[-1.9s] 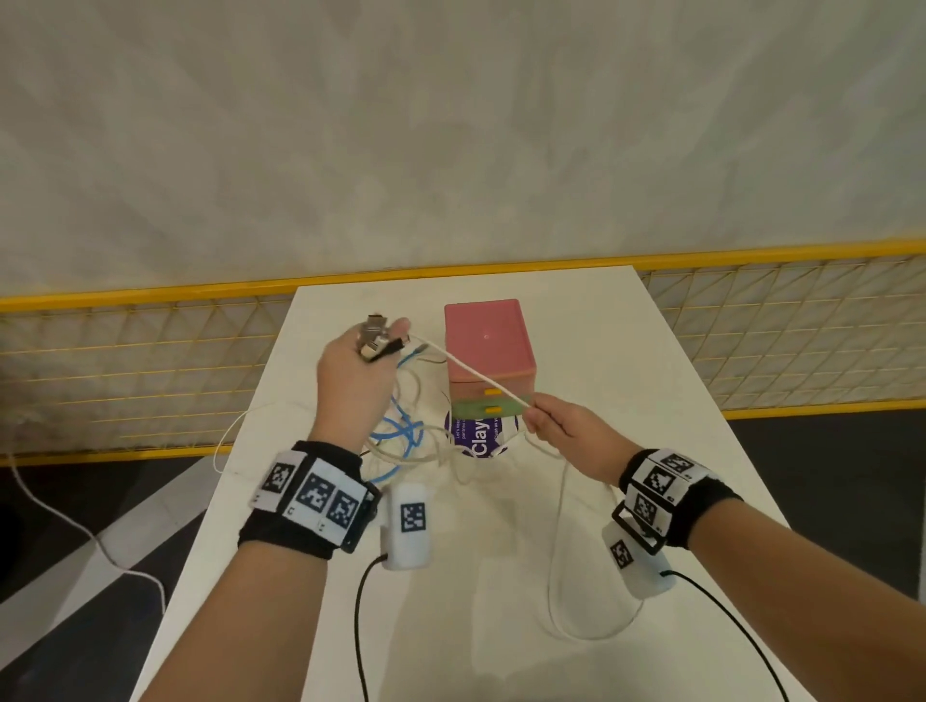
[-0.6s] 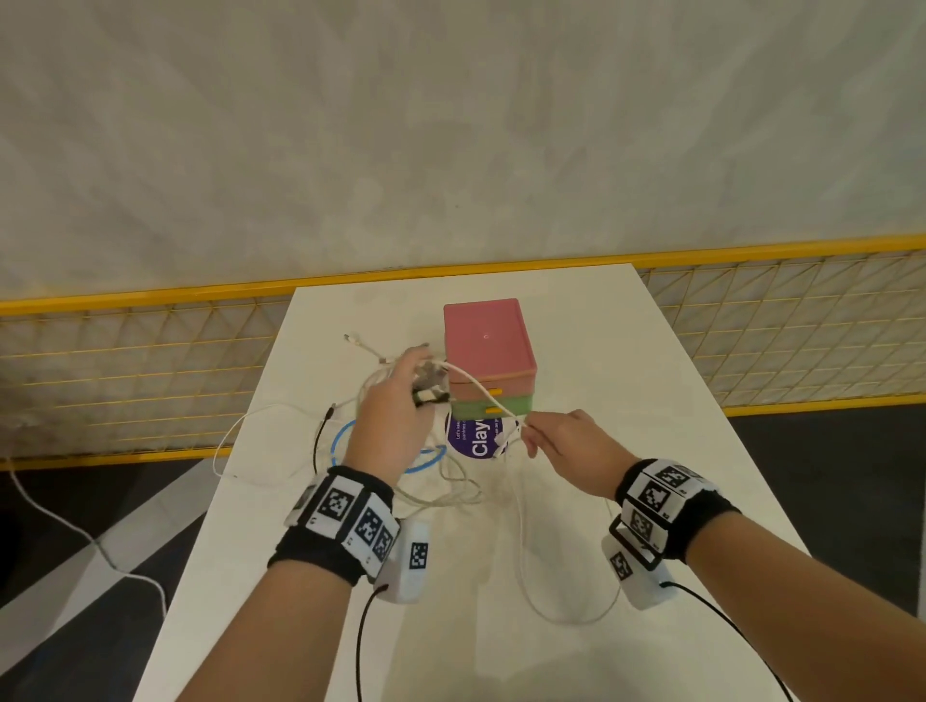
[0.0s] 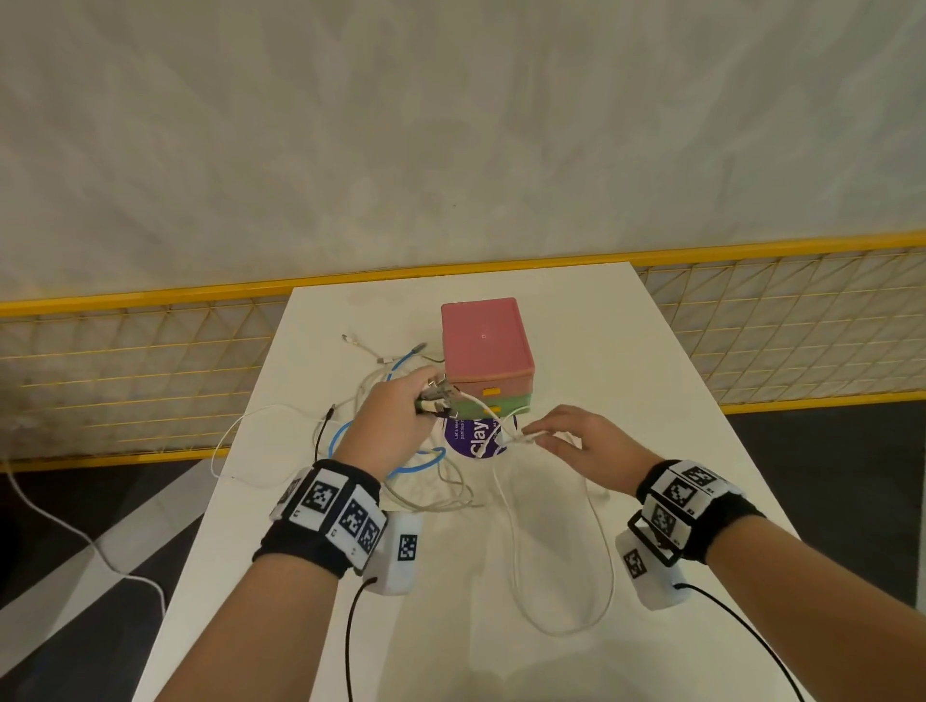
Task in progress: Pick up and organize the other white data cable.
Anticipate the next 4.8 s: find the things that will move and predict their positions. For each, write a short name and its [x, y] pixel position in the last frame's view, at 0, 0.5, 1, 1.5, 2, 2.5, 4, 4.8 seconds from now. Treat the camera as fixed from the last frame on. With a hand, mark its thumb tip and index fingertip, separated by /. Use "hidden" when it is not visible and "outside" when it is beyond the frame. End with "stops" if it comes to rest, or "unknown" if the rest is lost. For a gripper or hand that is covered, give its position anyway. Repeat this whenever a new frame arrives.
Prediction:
bundle of white, blue and black data cables: [437, 420] [448, 428] [467, 445] [469, 447] [460, 437] [438, 421] [480, 427] [415, 388]
left hand: [423, 409]/[448, 375] [436, 421]/[467, 359] [480, 449]/[493, 447] [483, 442]/[488, 439] [456, 427]/[469, 423] [428, 403]/[445, 397] [486, 422]/[514, 396] [397, 290]/[411, 334]
right hand: [538, 439]/[522, 435] [534, 420]/[532, 427] [516, 464]/[517, 450] [532, 434]/[536, 433] [522, 432]/[526, 452] [561, 451]/[558, 448] [522, 396]/[519, 384] [517, 409]/[506, 426]

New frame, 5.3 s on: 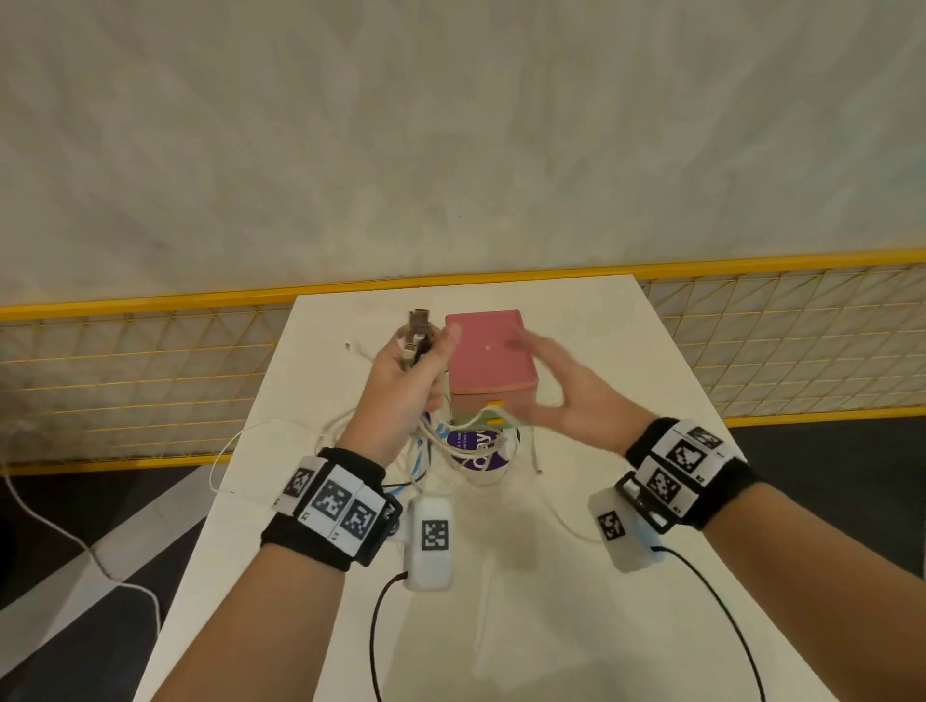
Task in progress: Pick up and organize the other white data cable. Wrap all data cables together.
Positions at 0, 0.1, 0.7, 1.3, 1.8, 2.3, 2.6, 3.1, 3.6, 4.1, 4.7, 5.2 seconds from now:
bundle of white, blue and black data cables: [431, 417] [458, 413] [470, 428] [481, 430] [498, 406] [500, 403] [486, 404] [482, 389] [508, 415] [487, 414] [492, 428] [482, 364]
left hand: [455, 327]/[438, 358] [486, 326]/[479, 357] [494, 326]/[519, 343] [537, 365]/[510, 366] [494, 343]/[500, 330] [453, 316]/[461, 300] [454, 305]/[460, 287] [379, 313]/[389, 310] [507, 357]/[476, 398] [471, 328]/[444, 386] [483, 324]/[483, 320] [429, 273]/[396, 345]
right hand: [507, 413]/[509, 331] [460, 446]/[460, 350] [466, 399]/[478, 417] [470, 394]/[468, 405] [482, 420]/[500, 430] [505, 434]/[510, 423] [483, 402]/[479, 359] [503, 385]/[503, 400] [497, 398]/[489, 391] [491, 375]/[490, 298] [473, 386]/[467, 399] [519, 400]/[518, 380]

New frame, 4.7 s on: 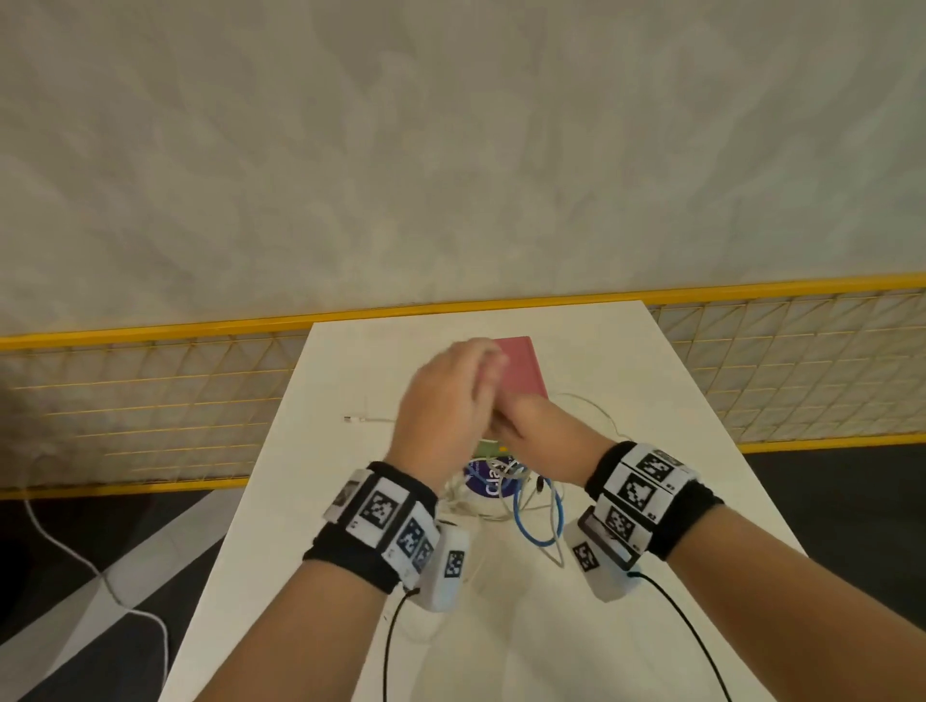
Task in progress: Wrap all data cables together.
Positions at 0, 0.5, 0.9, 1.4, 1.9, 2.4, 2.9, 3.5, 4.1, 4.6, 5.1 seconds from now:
bundle of white, blue and black data cables: [506, 456] [496, 393] [480, 392] [496, 414] [504, 390] [487, 361] [484, 397] [503, 383] [473, 330] [457, 316] [458, 326]
left hand: [497, 355]/[497, 350] [445, 307]/[413, 375] [448, 299]/[434, 366] [475, 344]/[478, 339] [507, 334]/[464, 385] [444, 273]/[402, 342] [471, 313]/[460, 381] [476, 316]/[463, 386] [402, 223]/[425, 311] [337, 193]/[373, 282] [381, 216]/[407, 299]
right hand: [487, 414]/[481, 427] [532, 428]/[530, 408] [470, 392]/[459, 386] [486, 395]/[492, 414] [491, 410]/[476, 359] [524, 455]/[528, 420] [456, 379]/[461, 369] [482, 381]/[491, 358] [561, 494]/[565, 461] [591, 456]/[595, 469] [592, 492]/[597, 393]

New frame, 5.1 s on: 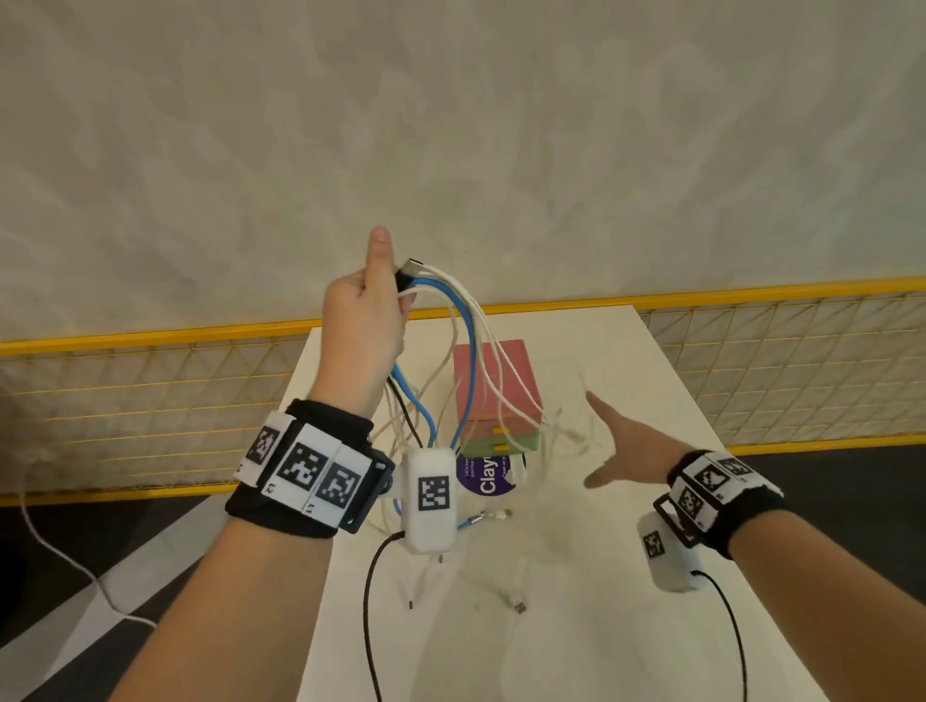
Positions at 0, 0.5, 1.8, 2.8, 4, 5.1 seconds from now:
bundle of white, blue and black data cables: [451, 326] [456, 319] [507, 433] [534, 445] [530, 460] [561, 473]
left hand: [380, 223]/[403, 300] [366, 228]/[391, 298] [490, 317]/[484, 287] [542, 406]/[540, 407] [526, 431]/[532, 421] [547, 386]/[575, 377]
right hand: [581, 486]/[586, 392] [521, 405]/[512, 400] [507, 371]/[482, 309] [540, 400]/[528, 383] [523, 426]/[515, 412] [520, 435]/[520, 447]

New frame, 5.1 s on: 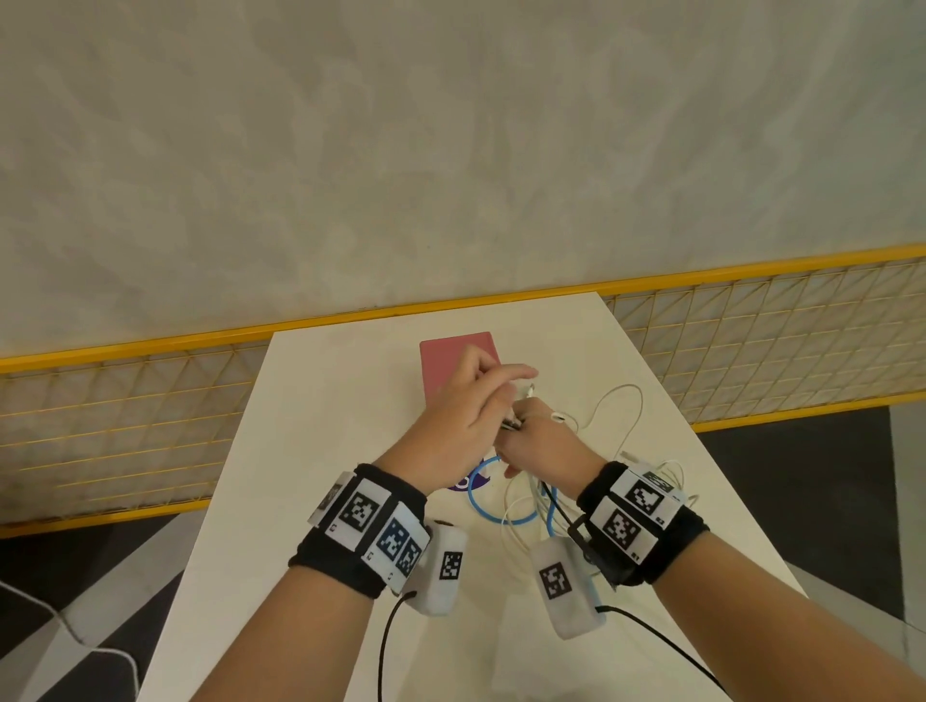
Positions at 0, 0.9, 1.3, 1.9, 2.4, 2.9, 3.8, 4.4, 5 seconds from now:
bundle of white, blue and black data cables: [528, 463] [531, 451] [528, 450] [534, 451] [527, 454] [507, 433] [508, 390] [467, 384] [425, 398]
left hand: [509, 377]/[536, 367] [503, 372]/[510, 373] [513, 362]/[514, 368] [561, 384]/[542, 390] [539, 367]/[517, 384] [482, 346]/[475, 367] [448, 366]/[442, 400] [493, 355]/[483, 375] [391, 327]/[410, 346]
right hand: [487, 429]/[486, 441] [504, 414]/[492, 418] [496, 410]/[490, 405] [508, 406]/[510, 416] [485, 423]/[485, 413] [469, 425]/[475, 440] [531, 405]/[541, 416] [480, 402]/[470, 377] [495, 476]/[508, 389]

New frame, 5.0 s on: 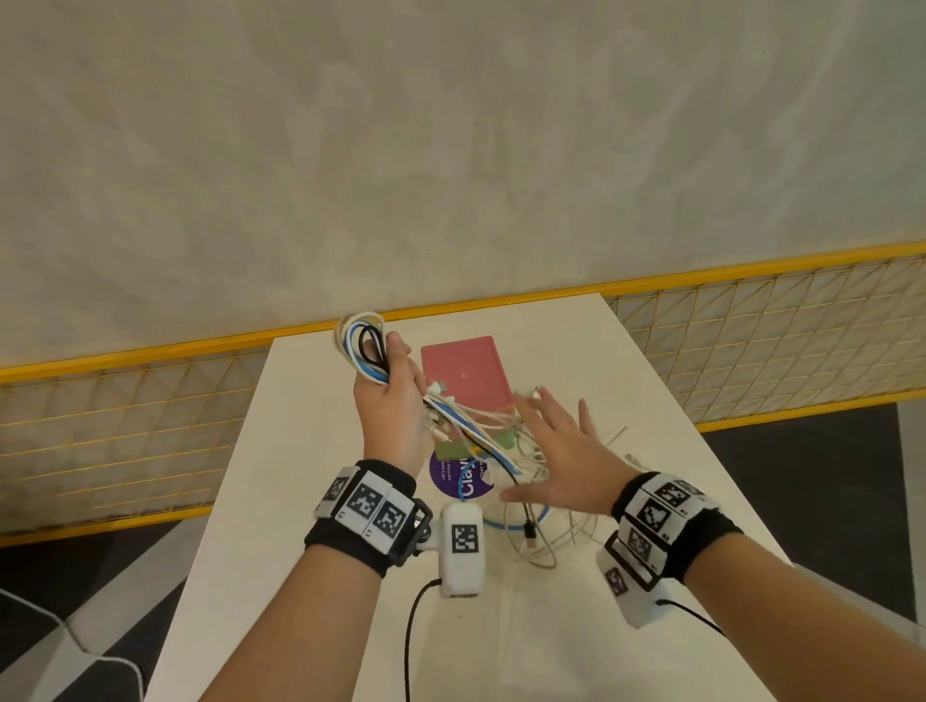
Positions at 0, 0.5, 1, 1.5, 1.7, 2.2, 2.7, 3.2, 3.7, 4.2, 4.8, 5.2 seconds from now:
bundle of white, blue and black data cables: [427, 408] [396, 409] [482, 432] [465, 403] [466, 409] [453, 413] [430, 409] [418, 419] [463, 429] [447, 415] [432, 407] [425, 410]
left hand: [391, 336]/[411, 356] [379, 321]/[393, 340] [520, 440]/[505, 436] [468, 378]/[451, 420] [489, 375]/[480, 408] [463, 366]/[472, 397] [420, 348]/[436, 376] [443, 357]/[427, 387] [502, 427]/[476, 418] [469, 366]/[464, 410] [449, 367]/[448, 380] [452, 359]/[436, 380]
right hand: [500, 487]/[512, 397] [467, 449]/[455, 429] [507, 396]/[492, 357] [511, 394]/[507, 407] [494, 397]/[490, 403] [466, 422]/[466, 417] [456, 445]/[476, 423] [523, 438]/[495, 430] [496, 408]/[489, 393] [475, 394]/[478, 407] [465, 437]/[454, 396] [470, 475]/[475, 471]

